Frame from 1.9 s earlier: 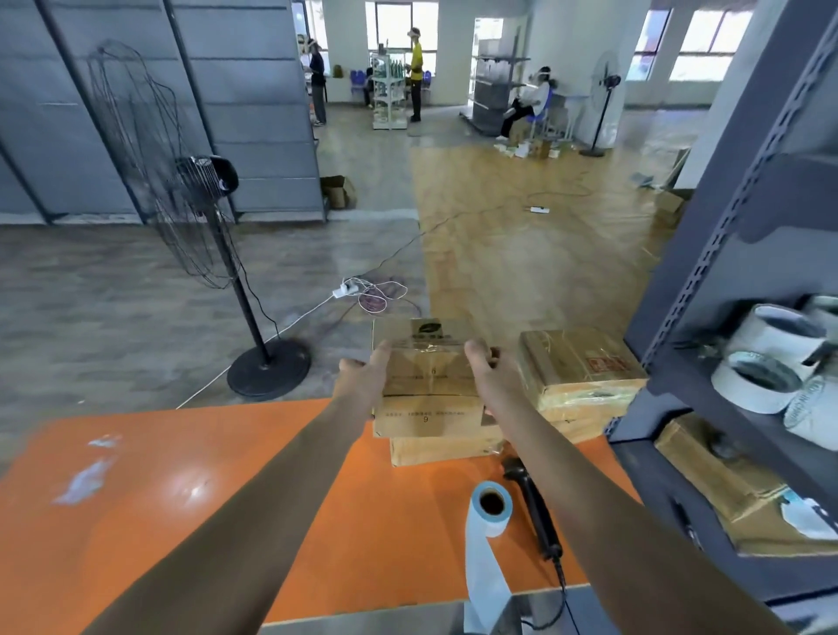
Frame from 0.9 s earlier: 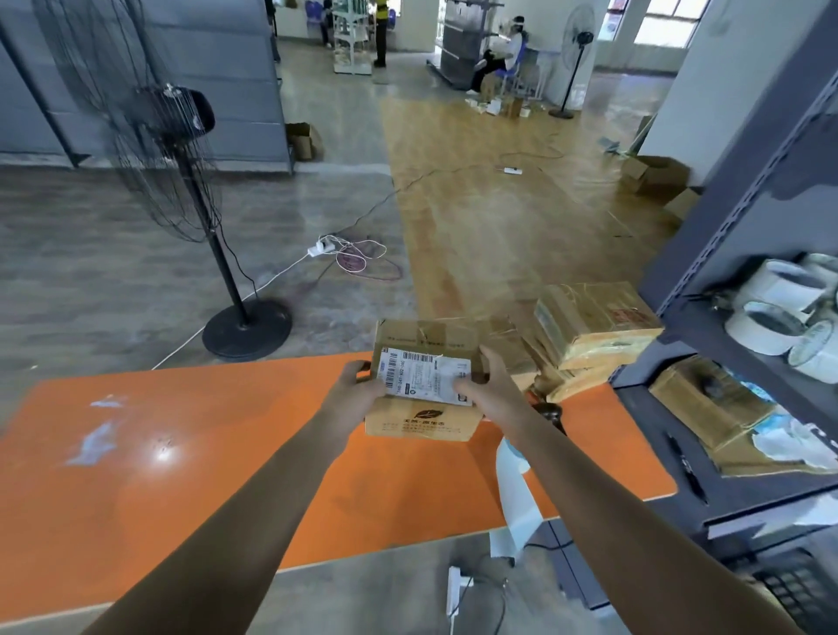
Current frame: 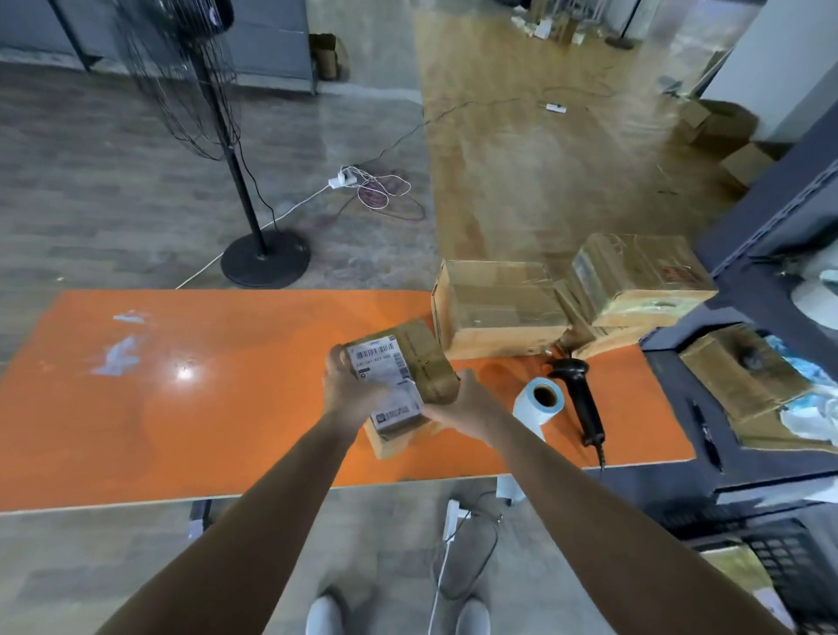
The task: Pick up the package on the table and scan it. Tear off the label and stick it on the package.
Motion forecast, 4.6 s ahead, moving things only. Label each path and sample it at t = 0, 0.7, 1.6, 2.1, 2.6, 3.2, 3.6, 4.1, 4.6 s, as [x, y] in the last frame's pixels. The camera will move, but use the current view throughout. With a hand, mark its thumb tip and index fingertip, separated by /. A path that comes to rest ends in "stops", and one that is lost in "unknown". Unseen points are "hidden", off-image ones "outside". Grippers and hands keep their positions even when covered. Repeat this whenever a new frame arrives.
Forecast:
small cardboard box with leaf logo: [399, 382] [409, 391] [409, 391] [417, 398] [416, 399] [418, 397] [407, 394] stops
black handheld barcode scanner: [580, 398] [579, 380] [579, 386] [494, 355] [443, 357] [461, 355] [566, 381] [588, 391] [576, 388]
left hand: [386, 388]/[349, 347] [517, 401]/[486, 336] [540, 417]/[515, 351] [443, 415]/[413, 353] [419, 421]/[389, 367] [435, 420]/[406, 364] [505, 420]/[475, 352] [554, 425]/[526, 364] [568, 422]/[541, 378]
right hand: [419, 411]/[450, 386] [544, 384]/[557, 374] [571, 387]/[581, 380] [478, 347]/[480, 359] [424, 351]/[427, 368] [448, 350]/[450, 364] [554, 383]/[558, 386] [583, 397]/[582, 387] [581, 393]/[575, 379]

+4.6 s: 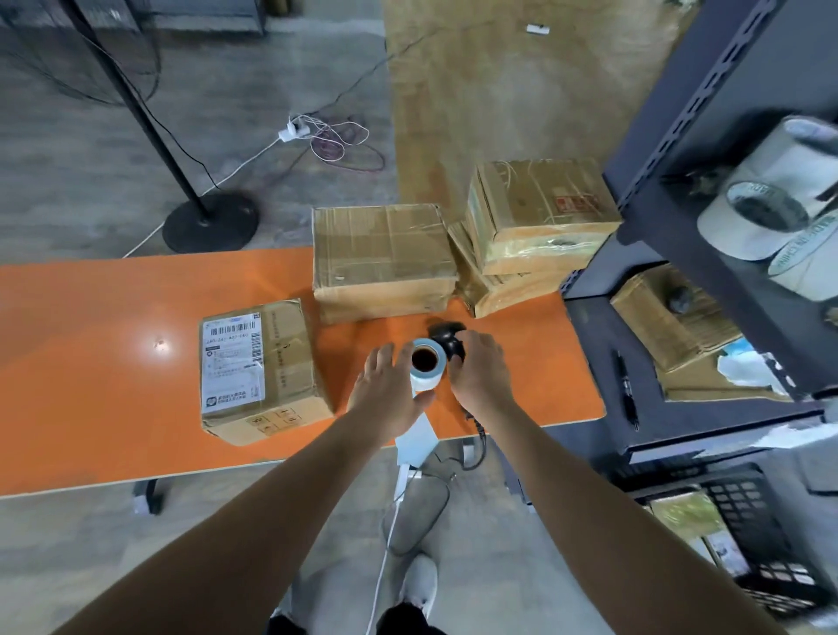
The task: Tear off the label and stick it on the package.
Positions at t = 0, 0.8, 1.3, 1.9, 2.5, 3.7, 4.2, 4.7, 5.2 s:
label roll with blue backing strip: [424, 363] [369, 337] [331, 310] [297, 294] [303, 292] [337, 335] [387, 357] [371, 380] [373, 377]
small white sticker label: hidden hidden hidden [266, 297] [278, 295] [321, 338] [338, 354] [332, 366] [279, 363]
left hand: [433, 389]/[410, 339] [348, 350]/[347, 338] [300, 337]/[276, 292] [248, 329]/[230, 265] [256, 328]/[241, 258] [285, 324]/[290, 325] [305, 346]/[313, 346] [297, 354]/[307, 355] [246, 357]/[257, 353]
right hand: [460, 353]/[459, 338] [375, 354]/[370, 351] [324, 322]/[329, 317] [302, 299]/[293, 264] [308, 293]/[309, 268] [345, 309]/[360, 298] [377, 351]/[383, 340] [354, 375]/[366, 363] [299, 342]/[302, 349]

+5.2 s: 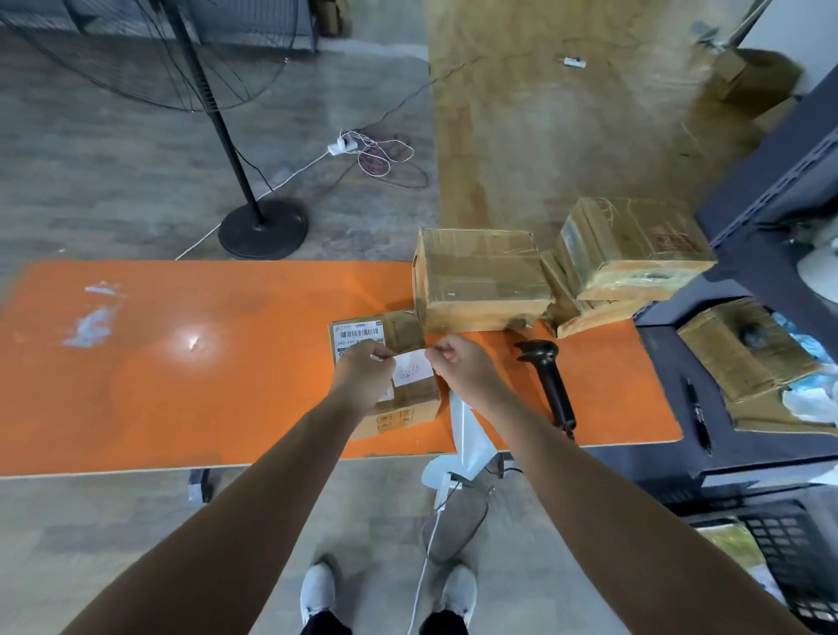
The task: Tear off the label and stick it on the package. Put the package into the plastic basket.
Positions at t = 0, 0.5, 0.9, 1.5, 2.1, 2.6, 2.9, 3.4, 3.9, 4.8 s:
small cardboard box with leaf logo: [385, 371] [385, 371] [385, 371] [385, 371] [379, 371] [384, 358] [411, 333] [557, 414] outside hidden
small white sticker label: [411, 368] [376, 387] [375, 391] [376, 392] [368, 389] [370, 376] [398, 351] [534, 428] outside hidden
left hand: [386, 360]/[395, 357] [350, 384]/[343, 371] [341, 377]/[342, 371] [374, 375]/[328, 387] [363, 391]/[338, 382] [340, 356]/[346, 356] [371, 328]/[365, 317] [525, 388]/[519, 384] outside unknown
right hand: [427, 350]/[428, 357] [393, 371]/[401, 384] [391, 378]/[402, 393] [373, 371]/[404, 359] [390, 388]/[405, 363] [409, 347]/[426, 338] [439, 328]/[443, 313] [602, 432]/[624, 420] outside unknown

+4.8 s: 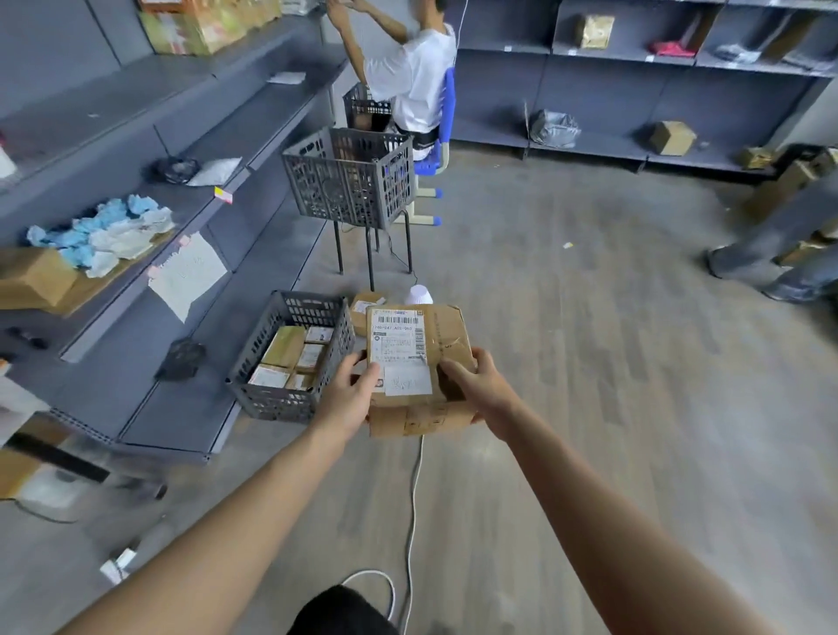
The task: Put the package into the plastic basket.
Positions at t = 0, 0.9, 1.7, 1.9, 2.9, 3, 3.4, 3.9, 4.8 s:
small cardboard box with leaf logo: [419, 367] [351, 227] [291, 220] [287, 255] [307, 344] [306, 350] [305, 359] [311, 338] [318, 327]
small white sticker label: [406, 378] [349, 244] [298, 236] [295, 271] [286, 347] [283, 352] [284, 365] [295, 344] [309, 330]
left hand: [374, 360]/[366, 347] [327, 236]/[316, 234] [293, 234]/[272, 234] [288, 270]/[270, 272] [281, 352]/[284, 352] [278, 359]/[281, 358] [290, 363]/[280, 369] [311, 346]/[293, 344] [325, 335]/[305, 331]
right hand: [439, 360]/[457, 355] [358, 215]/[369, 205] [293, 207]/[293, 206] [290, 250]/[284, 241] [294, 328]/[304, 333] [293, 336]/[303, 340] [295, 344]/[298, 347] [312, 326]/[306, 327] [322, 328]/[311, 315]

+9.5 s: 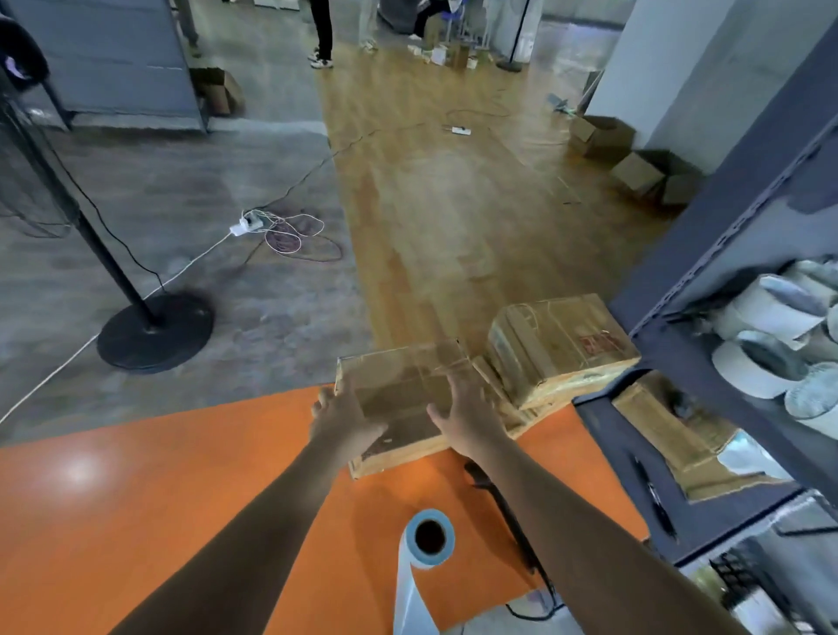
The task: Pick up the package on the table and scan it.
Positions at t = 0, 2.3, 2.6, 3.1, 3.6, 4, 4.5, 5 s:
black handheld barcode scanner: [508, 513] [508, 513] [508, 513] [508, 513] [508, 513] [508, 513] [504, 499] [484, 494]
larger taped cardboard box: [409, 403] [290, 489] [267, 524] [239, 546] [263, 526] [275, 532] [290, 535] [290, 535]
left hand: [385, 422]/[352, 368] [207, 552]/[201, 537] [202, 615]/[186, 599] [184, 577]/[108, 575] [275, 569]/[229, 543] [301, 548]/[243, 481] [482, 520]/[445, 451] [444, 522]/[405, 452]
right hand: [423, 402]/[447, 369] [362, 483]/[373, 464] [349, 515]/[350, 492] [303, 573]/[333, 477] [321, 586]/[343, 470] [342, 549]/[375, 468] [500, 503]/[520, 477] [477, 507]/[480, 493]

